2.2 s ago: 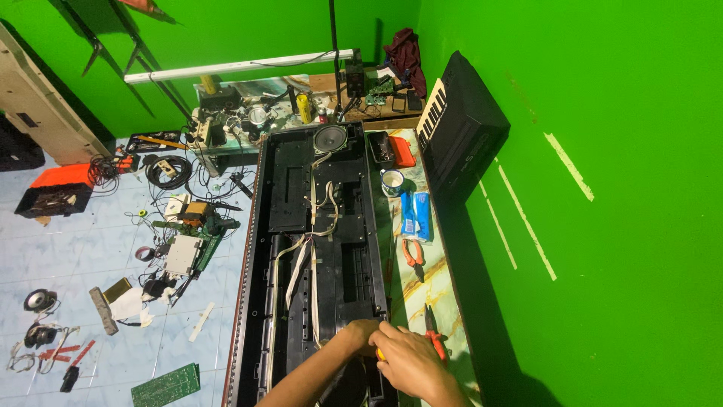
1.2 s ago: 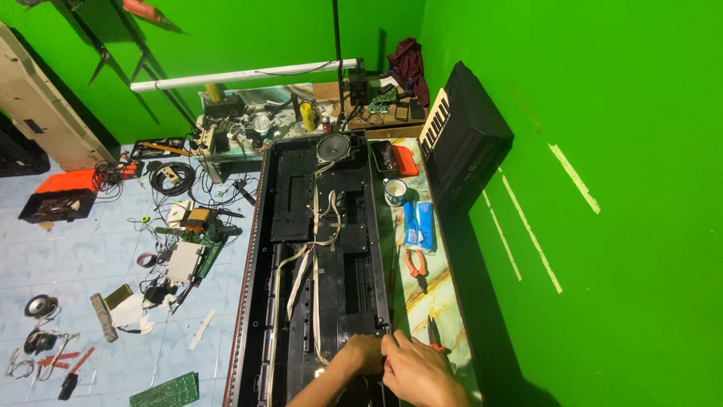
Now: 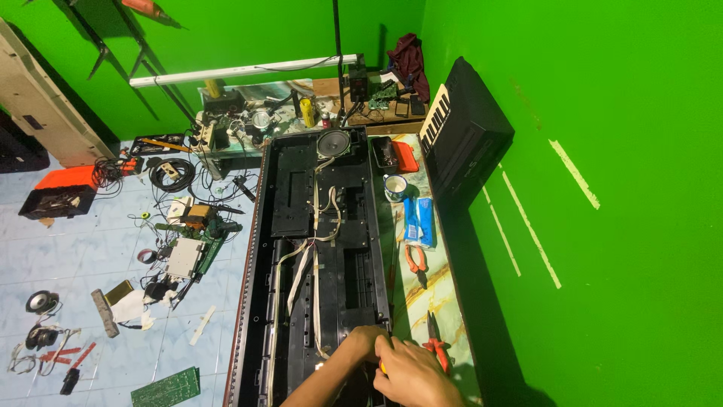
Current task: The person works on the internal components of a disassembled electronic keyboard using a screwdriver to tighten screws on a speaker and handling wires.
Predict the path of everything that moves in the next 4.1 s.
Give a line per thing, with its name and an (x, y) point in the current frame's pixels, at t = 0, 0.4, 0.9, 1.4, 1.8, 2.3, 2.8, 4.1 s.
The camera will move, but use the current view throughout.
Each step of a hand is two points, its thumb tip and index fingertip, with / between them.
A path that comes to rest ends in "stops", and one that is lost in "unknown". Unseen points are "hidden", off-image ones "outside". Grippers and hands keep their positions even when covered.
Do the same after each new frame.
red and yellow screwdriver: (382, 366) (382, 375) (383, 374) (381, 378) (380, 376) (380, 377) (380, 375) (370, 400)
left hand: (382, 363)/(378, 355) (387, 361)/(383, 349) (388, 362)/(383, 349) (392, 359)/(383, 348) (393, 363)/(383, 356) (399, 364)/(383, 354) (392, 355)/(380, 344) (381, 333)/(365, 337)
right hand: (380, 373)/(385, 354) (382, 385)/(385, 369) (373, 380)/(387, 363) (373, 386)/(380, 376) (376, 386)/(380, 369) (376, 388)/(385, 369) (373, 386)/(381, 369) (365, 406)/(370, 390)

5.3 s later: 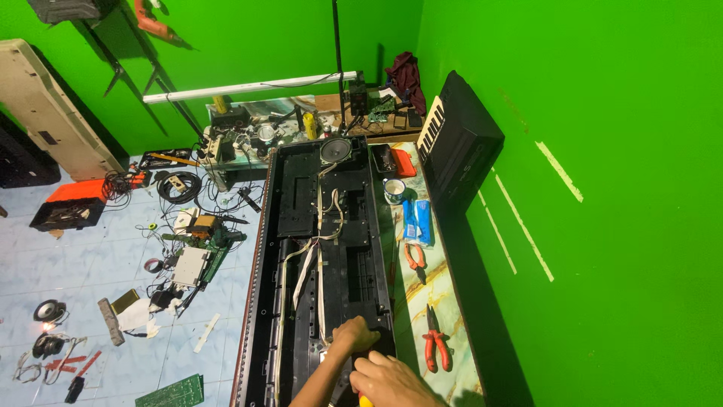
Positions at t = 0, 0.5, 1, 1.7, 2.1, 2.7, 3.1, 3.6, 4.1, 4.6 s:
red and yellow screwdriver: (365, 398) (370, 361) (381, 356) (377, 362) (377, 364) (370, 336) stops
left hand: (378, 335)/(361, 331) (357, 330)/(353, 339) (366, 362)/(360, 362) (368, 375)/(364, 372) (366, 375)/(360, 373) (357, 360)/(355, 360) (352, 362)/(348, 365) (280, 390)/(279, 391) outside outside
right hand: (360, 398)/(365, 389) (366, 394)/(367, 377) (377, 380)/(381, 366) (368, 387)/(377, 360) (366, 388)/(377, 356) (364, 373)/(364, 363) (355, 372)/(359, 363) (281, 396)/(285, 386) outside/(132, 402) outside

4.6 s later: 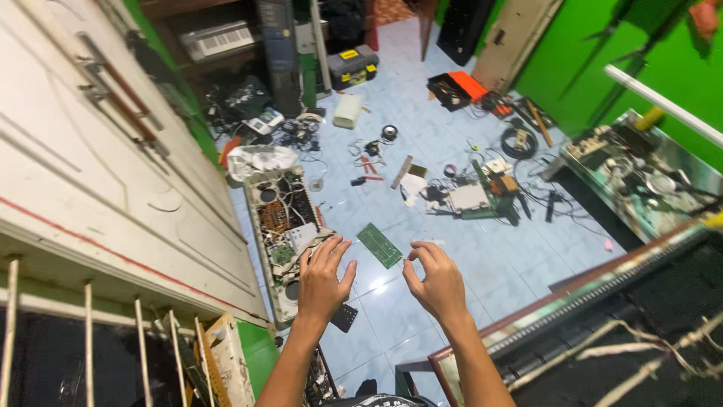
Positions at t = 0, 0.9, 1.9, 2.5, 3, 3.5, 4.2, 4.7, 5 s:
left hand: (354, 264)/(347, 243) (315, 172)/(306, 151) (374, 97)/(374, 80) (467, 89)/(477, 75) (513, 89)/(525, 78) (580, 92)/(593, 83) (698, 114)/(714, 109) outside outside
right hand: (407, 263)/(413, 261) (344, 166)/(349, 164) (392, 97)/(397, 96) (484, 102)/(489, 105) (527, 100)/(532, 104) (596, 101)/(601, 104) (715, 122)/(720, 125) outside outside

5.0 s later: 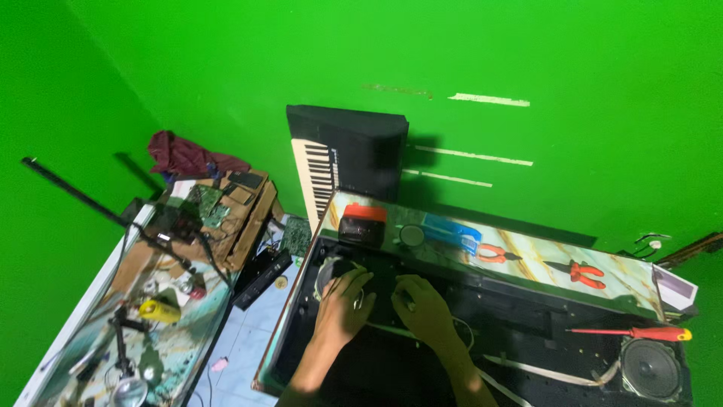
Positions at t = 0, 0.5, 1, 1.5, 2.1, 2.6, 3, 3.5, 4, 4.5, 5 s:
left hand: (370, 297)/(368, 275) (354, 241)/(352, 226) (359, 225)/(359, 213) (362, 229)/(361, 217) (364, 226)/(362, 212) (397, 272)/(396, 252) (444, 372)/(452, 350) outside outside outside outside
right hand: (395, 299)/(399, 290) (378, 246)/(382, 236) (382, 242)/(382, 239) (374, 231)/(379, 228) (381, 233)/(382, 227) (401, 275)/(408, 265) (462, 385)/(471, 374) outside outside outside outside

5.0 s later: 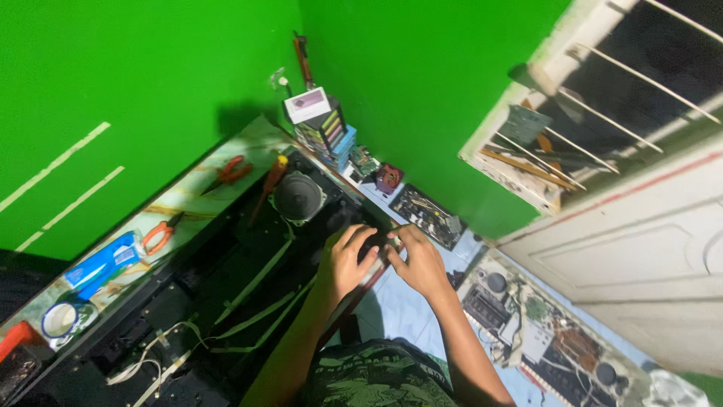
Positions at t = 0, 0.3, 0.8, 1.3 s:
left hand: (375, 248)/(373, 230) (342, 217)/(334, 200) (294, 197)/(280, 188) (270, 178)/(258, 171)
right hand: (390, 250)/(392, 237) (354, 217)/(352, 204) (309, 179)/(303, 166) (282, 160)/(277, 150)

